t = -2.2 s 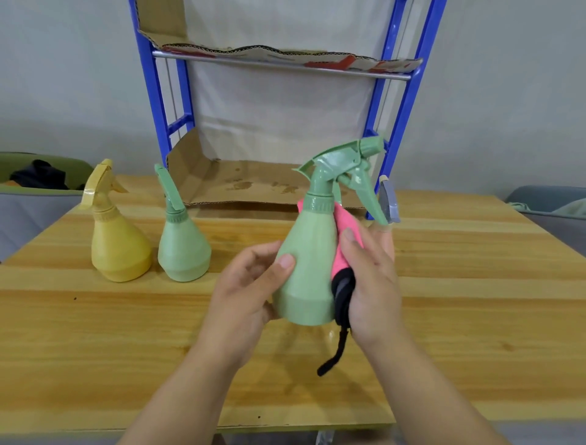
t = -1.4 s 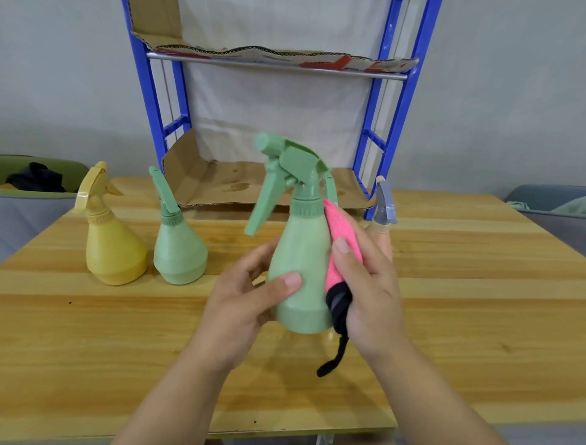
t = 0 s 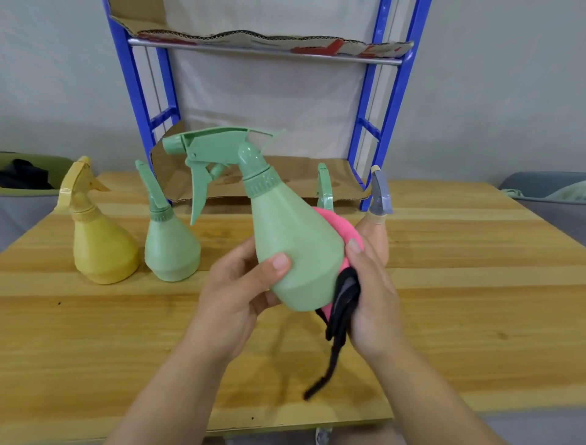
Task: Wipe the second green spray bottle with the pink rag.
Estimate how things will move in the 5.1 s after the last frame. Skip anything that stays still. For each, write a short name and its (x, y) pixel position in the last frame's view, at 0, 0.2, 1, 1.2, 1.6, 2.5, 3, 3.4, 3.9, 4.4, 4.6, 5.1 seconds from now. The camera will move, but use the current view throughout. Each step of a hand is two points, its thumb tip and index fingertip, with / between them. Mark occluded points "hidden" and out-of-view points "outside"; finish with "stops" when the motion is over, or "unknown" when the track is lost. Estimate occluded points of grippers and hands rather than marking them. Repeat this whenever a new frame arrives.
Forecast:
green spray bottle: (291, 237) (301, 229) (316, 224) (302, 225) (316, 229) (296, 233) (291, 227) (279, 230) (261, 245) (258, 261) (267, 260) (289, 263)
pink rag with black trim: (344, 261) (349, 262) (362, 256) (352, 258) (367, 257) (342, 255) (345, 262) (327, 266) (313, 275) (296, 267) (294, 268) (318, 259)
left hand: (296, 260)/(299, 229) (298, 241)/(291, 228) (296, 228)/(299, 212) (312, 254)/(301, 221) (304, 258)/(298, 217) (301, 260)/(297, 222) (295, 253)/(290, 218) (293, 248)/(264, 238) (266, 273)/(261, 232) (277, 292)/(258, 240) (283, 294)/(265, 237) (282, 299)/(283, 246)
right hand: (333, 241)/(313, 215) (345, 244)/(326, 216) (358, 237)/(342, 204) (334, 252)/(340, 201) (360, 241)/(340, 201) (330, 241)/(319, 205) (340, 228)/(310, 220) (328, 232)/(308, 219) (308, 235)/(283, 231) (275, 240)/(270, 204) (280, 233)/(271, 222) (299, 220)/(288, 221)

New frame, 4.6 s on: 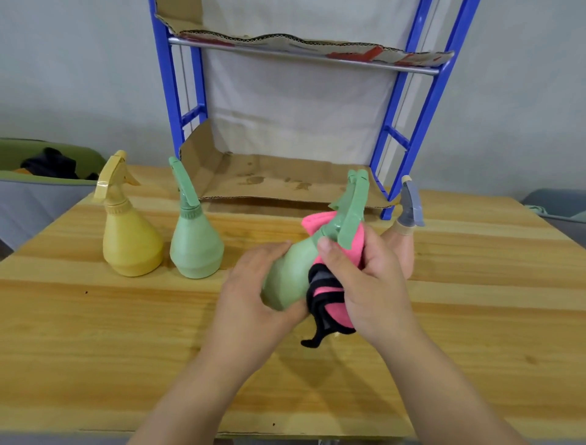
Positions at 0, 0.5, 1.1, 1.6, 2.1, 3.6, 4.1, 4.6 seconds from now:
green spray bottle: (299, 266) (322, 271) (323, 269) (326, 256) (326, 248) (288, 260) (274, 268) (286, 254)
pink rag with black trim: (331, 277) (356, 270) (364, 266) (368, 262) (365, 257) (351, 292) (353, 298) (363, 295)
left hand: (313, 302)/(298, 243) (316, 307)/(315, 252) (305, 296)/(311, 255) (319, 295)/(301, 250) (341, 297)/(305, 238) (303, 292)/(270, 253) (297, 298)/(256, 265) (296, 280)/(266, 248)
right hand: (318, 241)/(310, 229) (339, 229)/(327, 228) (349, 223)/(345, 219) (351, 224)/(349, 211) (349, 216)/(362, 206) (327, 264)/(334, 255) (330, 279)/(337, 260) (359, 263)/(343, 264)

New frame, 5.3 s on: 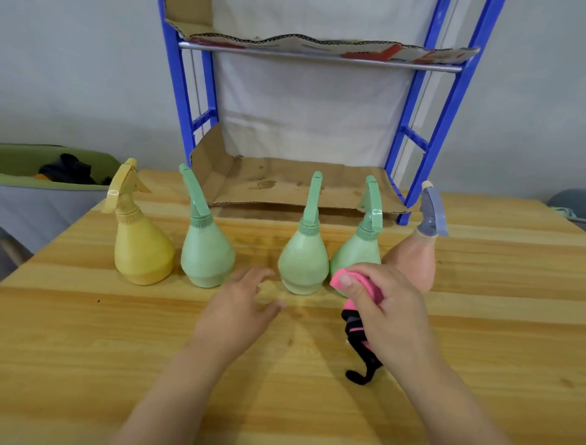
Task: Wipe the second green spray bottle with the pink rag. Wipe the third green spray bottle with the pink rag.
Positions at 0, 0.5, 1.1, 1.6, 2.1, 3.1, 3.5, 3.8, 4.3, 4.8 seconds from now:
green spray bottle: (206, 245) (206, 245) (217, 268) (242, 311) (238, 314) (245, 311) (232, 312) (217, 318) (231, 315) (232, 310)
pink rag with black trim: (355, 307) (306, 282) (306, 285) (286, 248) (266, 272) (307, 292) (283, 272) (241, 298) (267, 281) (282, 286)
left hand: (285, 297)/(274, 266) (213, 230)/(178, 206) (217, 243)/(206, 222) (251, 290)/(245, 261) (246, 287)/(245, 258) (251, 266)/(242, 243) (213, 262)/(233, 242) (214, 260)/(234, 243) (237, 263)/(238, 243) (233, 258)/(239, 243)
right hand: (340, 276)/(334, 274) (287, 253)/(288, 244) (294, 270)/(283, 248) (274, 234)/(264, 208) (260, 278)/(235, 268) (293, 280)/(282, 255) (268, 259)/(267, 232) (234, 285)/(232, 262) (255, 265)/(254, 242) (267, 250)/(268, 233)

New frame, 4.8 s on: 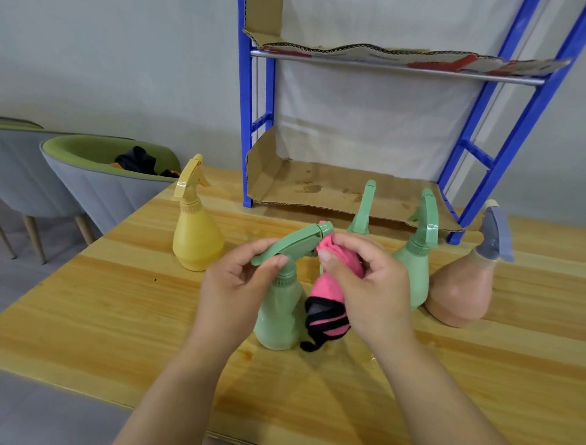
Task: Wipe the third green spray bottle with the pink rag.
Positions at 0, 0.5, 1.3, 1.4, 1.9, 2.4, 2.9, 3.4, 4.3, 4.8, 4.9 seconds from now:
green spray bottle: (280, 306) (282, 302) (309, 265) (308, 264) (279, 299) (257, 300) (242, 297) (256, 303) (251, 312) (242, 322) (241, 318)
pink rag with black trim: (331, 289) (340, 295) (371, 319) (372, 322) (345, 323) (288, 282) (265, 299) (288, 302) (285, 326) (279, 317) (280, 320)
left hand: (286, 256)/(295, 242) (282, 253)/(291, 237) (344, 259)/(316, 221) (338, 255)/(317, 229) (265, 261)/(263, 227) (249, 259)/(245, 229) (244, 259)/(246, 230) (266, 259)/(269, 244) (254, 261)/(255, 260) (269, 273)/(268, 252) (258, 274)/(264, 257)
right hand: (318, 252)/(322, 235) (318, 262)/(324, 248) (350, 283)/(360, 270) (350, 287)/(362, 273) (323, 297)/(329, 280) (275, 260)/(278, 249) (253, 276)/(256, 259) (277, 271)/(284, 253) (271, 293)/(272, 266) (259, 275)/(251, 258) (262, 280)/(251, 265)

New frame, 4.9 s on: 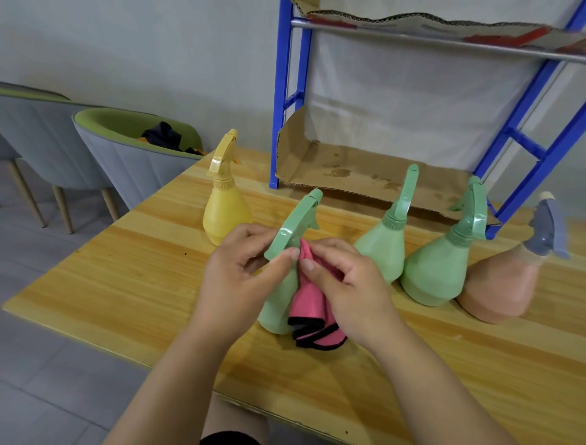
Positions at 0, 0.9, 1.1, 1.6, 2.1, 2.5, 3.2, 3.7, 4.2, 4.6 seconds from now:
green spray bottle: (281, 295) (290, 287) (290, 283) (296, 260) (324, 267) (331, 259) (366, 252) (378, 247) (374, 249) (371, 248)
pink rag with black trim: (315, 301) (331, 331) (333, 336) (328, 280) (358, 286) (371, 278) (408, 287) (424, 276) (411, 279) (407, 275)
left hand: (299, 253)/(307, 236) (313, 337)/(288, 263) (314, 333)/(287, 262) (329, 307)/(301, 239) (347, 321)/(332, 240) (341, 306)/(324, 238) (358, 289)/(338, 250) (354, 284)/(346, 249) (389, 311)/(353, 231) (361, 282)/(341, 228)
right hand: (299, 260)/(288, 244) (329, 312)/(331, 277) (338, 314)/(335, 292) (333, 265)/(326, 222) (356, 249)/(332, 220) (371, 248)/(355, 204) (405, 242)/(377, 227) (419, 230)/(393, 204) (423, 231)/(406, 194) (421, 232)/(412, 194)

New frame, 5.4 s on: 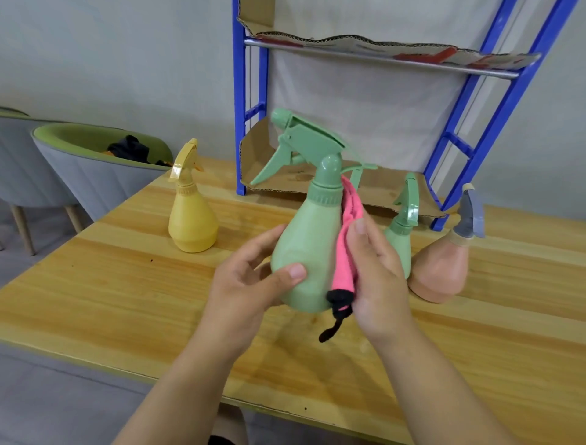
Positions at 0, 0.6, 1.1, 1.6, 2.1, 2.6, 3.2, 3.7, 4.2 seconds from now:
green spray bottle: (311, 240) (313, 234) (314, 221) (311, 222) (314, 227) (314, 230) (320, 231) (320, 233) (312, 252)
pink rag with black trim: (345, 252) (354, 257) (355, 265) (350, 256) (348, 259) (347, 262) (358, 265) (357, 266) (340, 230)
left hand: (312, 277)/(293, 225) (314, 257)/(305, 221) (306, 239)/(298, 212) (327, 258)/(316, 224) (330, 258)/(317, 220) (334, 261)/(324, 225) (328, 256)/(329, 230) (338, 247)/(326, 218) (338, 278)/(332, 234)
right hand: (345, 215)/(325, 192) (355, 230)/(325, 213) (365, 229)/(341, 197) (354, 236)/(344, 198) (352, 239)/(342, 202) (355, 235)/(337, 204) (367, 231)/(344, 206) (366, 236)/(342, 210) (335, 220)/(336, 182)

